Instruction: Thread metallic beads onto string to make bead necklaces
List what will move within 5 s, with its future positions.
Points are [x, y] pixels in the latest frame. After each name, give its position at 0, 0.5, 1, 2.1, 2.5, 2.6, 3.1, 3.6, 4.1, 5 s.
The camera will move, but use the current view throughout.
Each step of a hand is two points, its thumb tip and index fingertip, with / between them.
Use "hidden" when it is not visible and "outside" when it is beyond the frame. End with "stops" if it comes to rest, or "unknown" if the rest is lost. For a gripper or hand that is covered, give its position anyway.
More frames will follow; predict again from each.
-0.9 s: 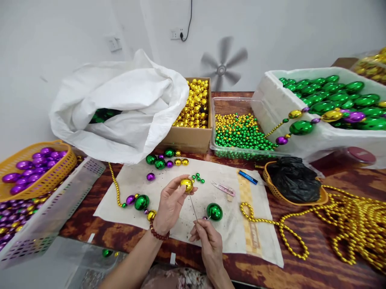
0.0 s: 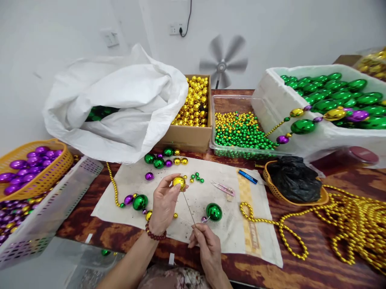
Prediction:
long threading needle: [190, 210] [194, 212] [201, 194] [195, 198] [188, 197] [187, 197] [190, 197] [189, 194] [190, 197] [176, 215]
large gold bead: [179, 184] [190, 195] [200, 203] [198, 209] [193, 210] [193, 210] [194, 209] [192, 202] [194, 209] [183, 225]
small green bead: hidden hidden hidden [185, 175] [181, 178] [180, 176] [180, 177] hidden hidden [160, 210]
left hand: [180, 184]/[179, 176] [193, 197]/[191, 188] [173, 179]/[176, 177] [185, 173]/[189, 172] [180, 177]/[182, 174] [179, 176]/[181, 174] [180, 180]/[182, 176] [180, 182]/[180, 180] [172, 237]/[177, 230] [159, 211]/[163, 206]
right hand: [197, 229]/[190, 230] [197, 220]/[191, 222] [202, 215]/[197, 215] [202, 221]/[197, 224] [198, 222]/[193, 225] [198, 222]/[192, 225] [197, 220]/[193, 222] [195, 212]/[193, 216] [197, 218]/[195, 222] [190, 234]/[187, 240]

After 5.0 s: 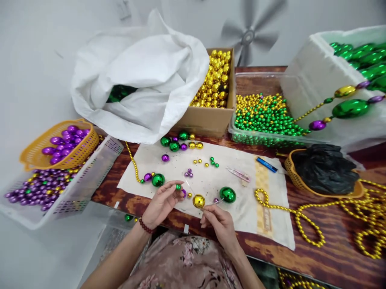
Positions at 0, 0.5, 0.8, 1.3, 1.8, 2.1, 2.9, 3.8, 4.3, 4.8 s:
long threading needle: [192, 193] [190, 196] [189, 195] [196, 182] [198, 178] [196, 180] [191, 183] [197, 182] [198, 182] [202, 184]
large gold bead: [198, 201] [197, 206] [197, 205] [202, 194] [202, 191] [201, 193] [197, 195] [200, 189] [200, 189] [204, 191]
small green bead: [178, 187] [174, 179] [174, 177] [198, 186] [200, 184] [198, 186] [194, 189] [197, 181] [197, 181] [202, 184]
large purple bead: [165, 158] [165, 158] [165, 158] [165, 158] [174, 157] [184, 163] [183, 162] [192, 172] [194, 173] [199, 175]
left hand: [177, 188]/[181, 184] [173, 178]/[175, 175] [173, 177]/[176, 173] [166, 158]/[163, 155] [177, 161]/[174, 151] [186, 168]/[185, 157] [184, 164]/[182, 154] [193, 173]/[193, 164] [198, 172]/[196, 166] [195, 164]/[199, 163]
right hand: [206, 210]/[202, 215] [206, 215]/[202, 220] [205, 214]/[202, 220] [205, 203]/[202, 206] [205, 200]/[202, 205] [204, 201]/[200, 206] [202, 203]/[198, 208] [204, 196]/[204, 195] [202, 195]/[202, 196] [207, 196]/[205, 201]

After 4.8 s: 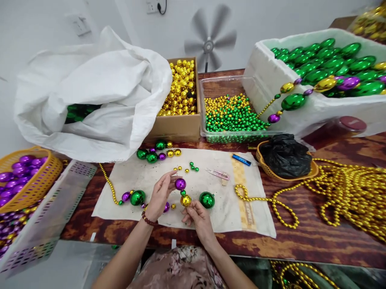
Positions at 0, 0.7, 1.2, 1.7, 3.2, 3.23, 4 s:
long threading needle: [183, 193] [185, 193] [178, 193] [177, 193] [212, 167] [218, 164] [229, 154]
large gold bead: [186, 201] [188, 202] [184, 204] [182, 205] [189, 194] [189, 196] [191, 190]
large purple bead: [180, 185] [181, 185] [175, 186] [173, 187] [197, 180] stops
small gold bead: hidden [182, 167] [165, 173] [164, 172] hidden hidden hidden
left hand: [171, 175]/[177, 172] [183, 170]/[184, 168] [166, 174]/[168, 169] [165, 173]/[166, 167] [205, 170]/[207, 173] [205, 170]/[208, 173] [210, 171]/[208, 178]
right hand: [188, 206]/[189, 211] [191, 208]/[190, 214] [189, 210]/[189, 217] [187, 210]/[188, 217] [219, 154]/[218, 160] [222, 152]/[220, 158] [220, 158]/[219, 162]

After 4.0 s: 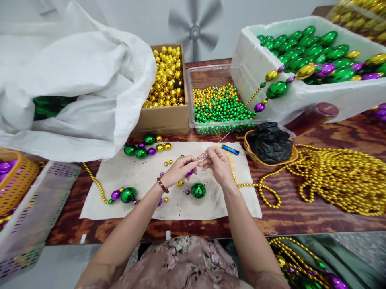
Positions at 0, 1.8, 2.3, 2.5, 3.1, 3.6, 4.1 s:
long threading needle: [217, 144] hidden hidden hidden [249, 115] [216, 150] [180, 174]
large gold bead: [180, 182] hidden hidden hidden [195, 207] stops
large purple bead: [189, 172] [203, 192] [205, 194] [206, 195] stops
large green bead: hidden [141, 153] [141, 153] [141, 153] [141, 153] [140, 151] [155, 153]
left hand: [200, 162]/[198, 169] [215, 185]/[217, 187] [217, 194]/[216, 195] [218, 194]/[216, 195] [143, 156]/[135, 150] [145, 150]/[138, 150] [149, 148]/[154, 149]

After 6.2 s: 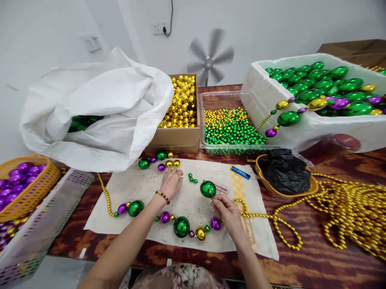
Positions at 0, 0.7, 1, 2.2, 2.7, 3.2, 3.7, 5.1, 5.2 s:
long threading needle: [203, 180] [199, 183] [188, 189] [198, 192] [202, 188] [209, 172] [193, 176] [189, 173] [194, 164]
large green bead: [208, 189] [203, 192] [196, 197] [203, 196] [208, 196] [207, 195] [206, 193] [202, 218] [202, 218]
small purple bead: hidden [172, 196] [172, 176] [191, 188] [205, 193] hidden hidden [195, 209] [195, 209]
large gold bead: [177, 163] [177, 163] [177, 163] [177, 163] [177, 163] [177, 162] [176, 159] [193, 178] [200, 177]
left hand: [180, 178]/[182, 178] [172, 197]/[173, 199] [171, 174]/[172, 175] [189, 182]/[189, 177] [192, 178]/[194, 178] [178, 165]/[176, 161] [180, 163]/[179, 155] [175, 171]/[179, 167] [171, 175]/[173, 174]
right hand: [213, 198]/[213, 203] [208, 200]/[208, 204] [205, 204]/[205, 212] [211, 201]/[211, 207] [212, 193]/[207, 191] [211, 186]/[206, 190] [204, 194]/[200, 197] [198, 189]/[194, 190] [203, 188]/[199, 189]

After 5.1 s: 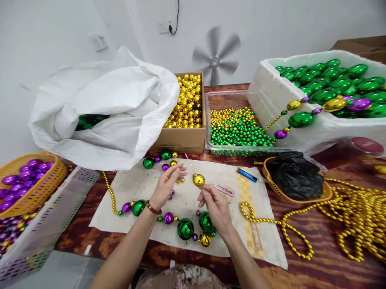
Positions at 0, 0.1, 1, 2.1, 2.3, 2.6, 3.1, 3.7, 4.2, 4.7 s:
long threading needle: [195, 174] [200, 165] [207, 173] [193, 182] [193, 183] [199, 185] [211, 185] [219, 177] [244, 163] [196, 185]
large gold bead: [198, 180] [206, 179] [211, 186] [201, 192] [201, 193] [203, 190] [210, 195] [211, 201] [206, 201] [206, 201]
small green bead: hidden hidden hidden [180, 168] [180, 167] [194, 179] [208, 191] [209, 193] [211, 196] [211, 196]
medium purple bead: [165, 167] [165, 167] [165, 167] [165, 167] [165, 167] [165, 167] [165, 167] [164, 167] [163, 167] [179, 173]
left hand: [181, 172]/[184, 168] [176, 176]/[178, 175] [195, 183]/[197, 182] [180, 168]/[180, 166] [180, 168]/[180, 166] [190, 174]/[190, 172] [207, 181]/[207, 183] [178, 163]/[179, 165] [170, 168]/[166, 164] [180, 174]/[176, 163]
right hand: [204, 191]/[199, 192] [209, 190]/[205, 191] [214, 195]/[211, 197] [208, 201]/[204, 202] [208, 201]/[203, 202] [208, 198]/[204, 201] [217, 198]/[213, 193] [216, 191]/[213, 197] [233, 184]/[227, 179] [209, 200]/[203, 202]

